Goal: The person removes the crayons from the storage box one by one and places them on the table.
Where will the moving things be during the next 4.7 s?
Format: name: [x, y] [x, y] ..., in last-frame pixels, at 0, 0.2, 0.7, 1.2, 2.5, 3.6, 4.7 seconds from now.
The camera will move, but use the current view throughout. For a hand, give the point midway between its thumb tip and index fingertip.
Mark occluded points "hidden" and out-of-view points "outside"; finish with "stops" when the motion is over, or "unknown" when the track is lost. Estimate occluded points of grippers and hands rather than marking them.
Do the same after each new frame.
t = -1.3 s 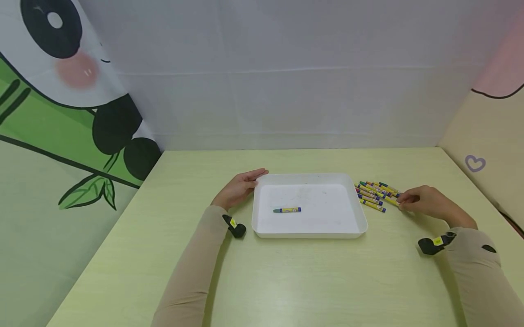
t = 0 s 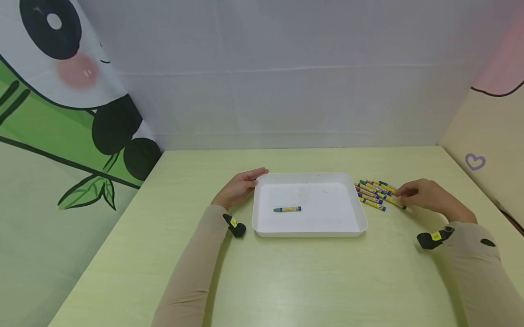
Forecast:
right hand: [387, 198] [383, 195] [365, 184] [340, 180] [294, 194] [290, 204] [292, 199]

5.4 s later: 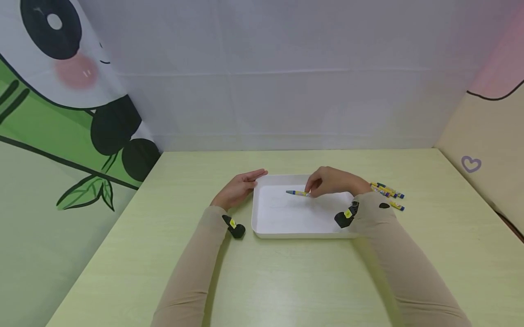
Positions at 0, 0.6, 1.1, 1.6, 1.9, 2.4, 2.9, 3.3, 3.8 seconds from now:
green crayon with yellow wrapper: [299, 193] [319, 187] [336, 185] [355, 185] [368, 188] [383, 193] [396, 198] [401, 202] [402, 203]
right hand: [302, 195] [321, 189] [338, 188] [356, 189] [368, 191] [382, 198] [395, 201] [399, 204] [399, 206]

